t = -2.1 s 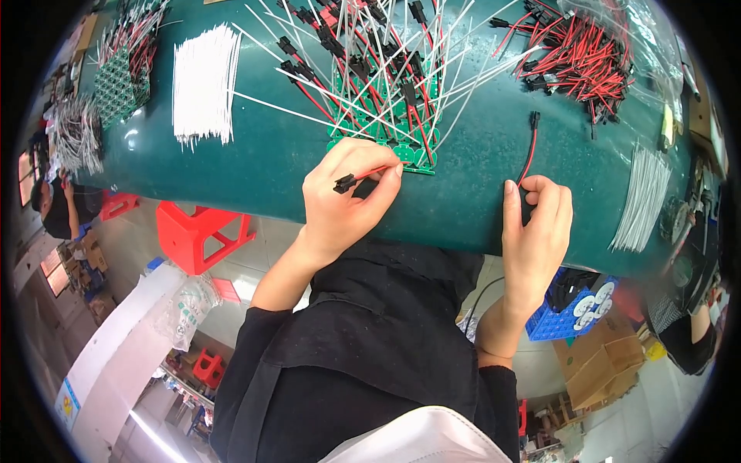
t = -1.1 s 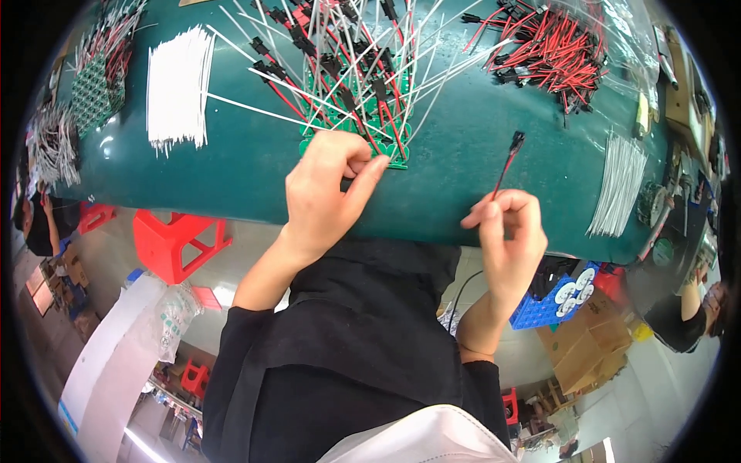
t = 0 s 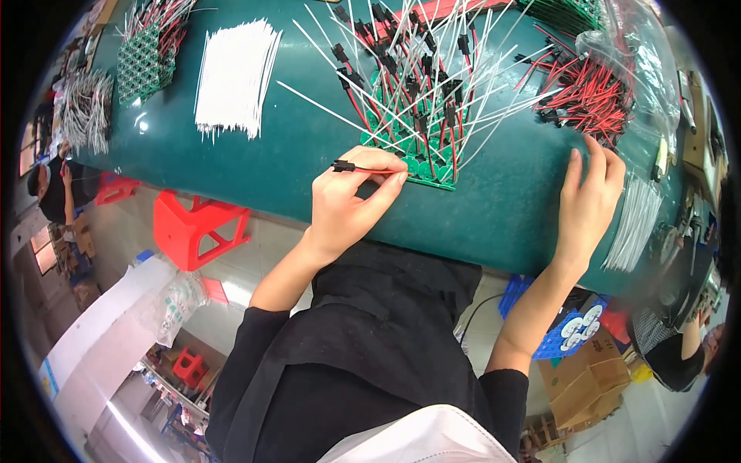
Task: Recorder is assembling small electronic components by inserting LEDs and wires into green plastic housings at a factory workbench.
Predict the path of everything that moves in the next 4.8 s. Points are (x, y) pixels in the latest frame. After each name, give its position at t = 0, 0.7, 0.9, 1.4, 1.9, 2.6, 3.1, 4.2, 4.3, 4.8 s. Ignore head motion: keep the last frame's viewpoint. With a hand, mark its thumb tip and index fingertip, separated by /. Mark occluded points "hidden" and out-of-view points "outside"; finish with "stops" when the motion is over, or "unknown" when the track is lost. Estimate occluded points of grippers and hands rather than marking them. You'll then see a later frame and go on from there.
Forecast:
red-black connector wire: (367, 170) (372, 174) (380, 166) (422, 129) stops
red-black connector wire: hidden hidden (565, 113) (551, 167) (480, 217) (347, 178) (351, 179) (388, 136) stops
red-black connector wire: hidden hidden hidden hidden hidden (578, 143) (558, 178) (387, 242) (334, 192) (332, 169)
left hand: (399, 174)/(399, 163) (405, 175)/(404, 166) (407, 175)/(405, 169) (412, 173)/(404, 158) (423, 208)/(433, 202) (389, 172)/(388, 162) (386, 170)/(384, 163) (389, 210)/(396, 206) (367, 188)/(368, 180) (369, 166)/(366, 157)
right hand: (581, 152)/(591, 136) (562, 135)/(575, 138) (561, 120)/(578, 128) (541, 209)/(548, 215) (470, 254)/(483, 268) (571, 159)/(582, 159) (547, 206)/(553, 212) (420, 261)/(426, 267) (431, 234)/(440, 237) (481, 200)/(486, 208)

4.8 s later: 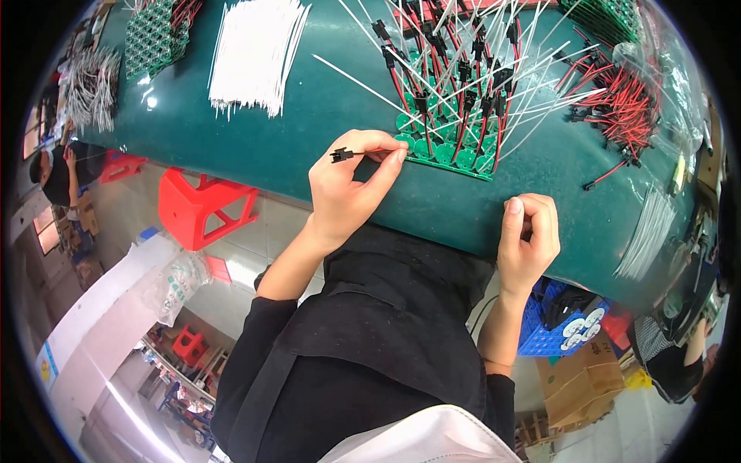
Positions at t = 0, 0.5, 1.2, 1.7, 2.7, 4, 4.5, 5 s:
red-black connector wire: (359, 153) (365, 155) hidden hidden hidden hidden hidden (400, 106)
small bunch of white wires: hidden hidden hidden hidden (244, 63) (250, 74) (235, 78) (307, 132)
small bunch of grey wires: hidden hidden hidden (648, 239) hidden (602, 247) (585, 243) (551, 238)
left hand: (399, 152)/(396, 143) (398, 151)/(395, 143) (404, 150)/(393, 136) (414, 147)/(391, 139) (273, 55)/(266, 58) (255, 58)/(261, 65) (236, 51)/(239, 54) (344, 137)/(341, 123)
right hand: (509, 197)/(514, 205) (506, 196)/(511, 206) (513, 204)/(519, 210) (639, 249)/(646, 248) (649, 238)/(652, 250) (600, 242)/(598, 234) (572, 232)/(574, 224) (508, 214)/(519, 201)

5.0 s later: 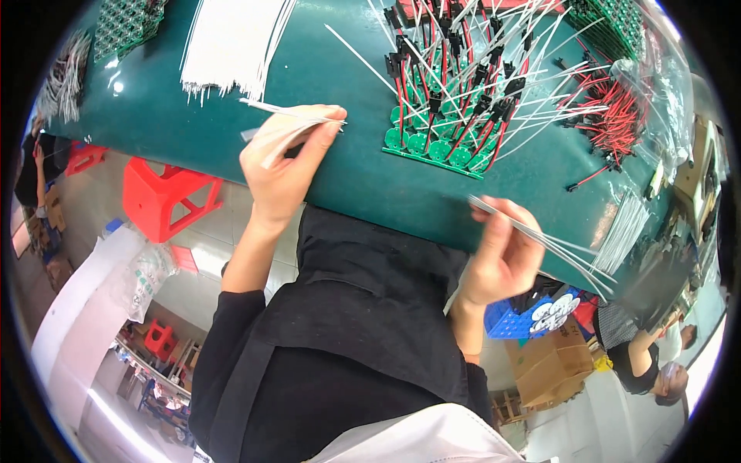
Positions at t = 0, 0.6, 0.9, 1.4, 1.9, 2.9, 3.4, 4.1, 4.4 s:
small bunch of white wires: (292, 120) (346, 139) (348, 141) (432, 133) (392, 169) (426, 150) (377, 177) (463, 133) (410, 177)
small bunch of grey wires: (538, 237) (474, 183) (464, 180) (500, 187) (484, 183) (513, 186) (499, 179) (535, 192) (531, 191)
left hand: (331, 126)/(330, 111) (380, 149)/(377, 135) (380, 149)/(377, 136) (387, 152)/(393, 125) (385, 155)/(389, 137) (400, 155)/(411, 138) (415, 168)/(416, 160) (426, 161)/(429, 144) (429, 168)/(429, 155)
right hand: (497, 212)/(508, 201) (409, 158)/(420, 149) (405, 157)/(417, 142) (440, 169)/(455, 160) (430, 165)/(444, 156) (456, 171)/(468, 161) (444, 164)/(461, 154) (466, 168)/(481, 168) (463, 169)/(478, 166)

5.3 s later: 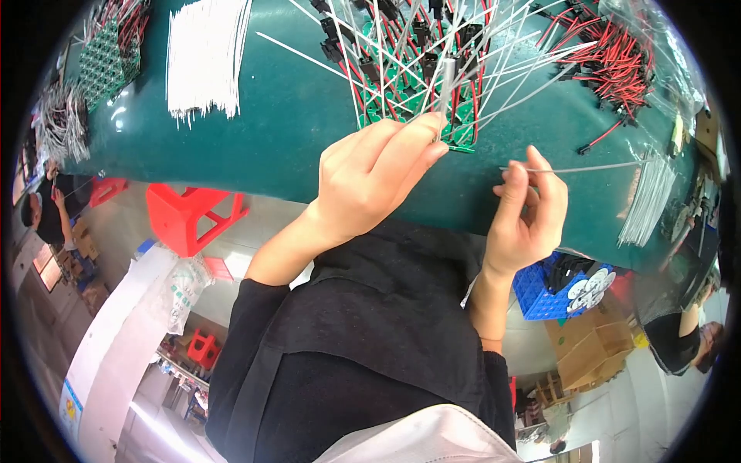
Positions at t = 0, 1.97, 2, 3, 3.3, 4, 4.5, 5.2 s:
green circuit board panel with wires: (417, 98) (417, 98) (417, 98) (353, 47) (370, 128) (397, 114) (411, 117) (417, 119)
brown cardboard sheet: hidden (441, 176) (444, 154) (338, 86) (368, 170) (393, 120) stops
left hand: (426, 144)/(432, 120) (310, 195)/(306, 161) (328, 180)/(330, 151) (252, 141)/(236, 103) (320, 200)/(335, 181) (367, 184)/(387, 172) (373, 158)/(428, 124) (382, 174)/(427, 119)
right hand: (510, 163)/(527, 151) (508, 201)/(525, 150) (507, 168)/(523, 142) (433, 70)/(409, 33) (474, 112)/(429, 94) (486, 110)/(455, 99) (497, 115)/(452, 100) (383, 33)/(364, 34)

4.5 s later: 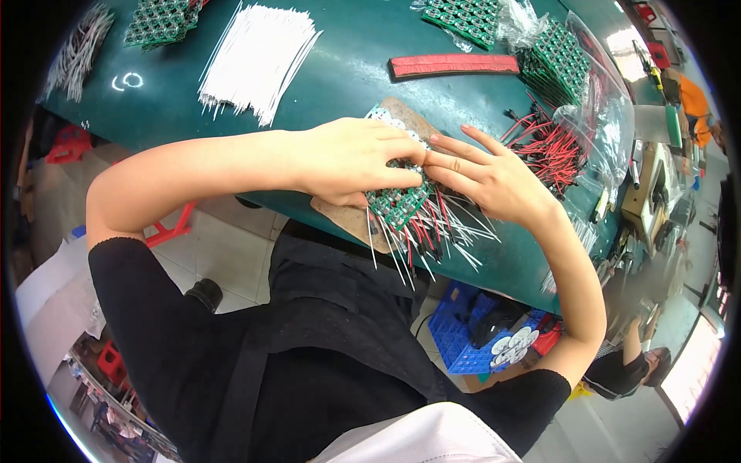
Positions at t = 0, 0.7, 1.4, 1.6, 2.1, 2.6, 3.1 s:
green circuit board panel with wires: (391, 176) (392, 179) (387, 169) (389, 171) (389, 170) (368, 164) (348, 165)
long red bar: (454, 65) (454, 65) (458, 66) (456, 105) (463, 105) (443, 109) (443, 109)
soldering iron: hidden hidden hidden hidden hidden (608, 274) (601, 315)
left hand: (363, 201)/(416, 183) (367, 214)/(415, 179) (401, 214)/(400, 159) (402, 213)/(394, 156) (401, 212)/(394, 156) (392, 210)/(385, 159) (167, 159)/(153, 156)
right hand: (461, 185)/(432, 169) (397, 106)/(380, 101) (415, 80)/(405, 57) (437, 163)/(412, 141) (440, 166)/(413, 142) (595, 261)/(604, 251) (603, 317)/(603, 317)

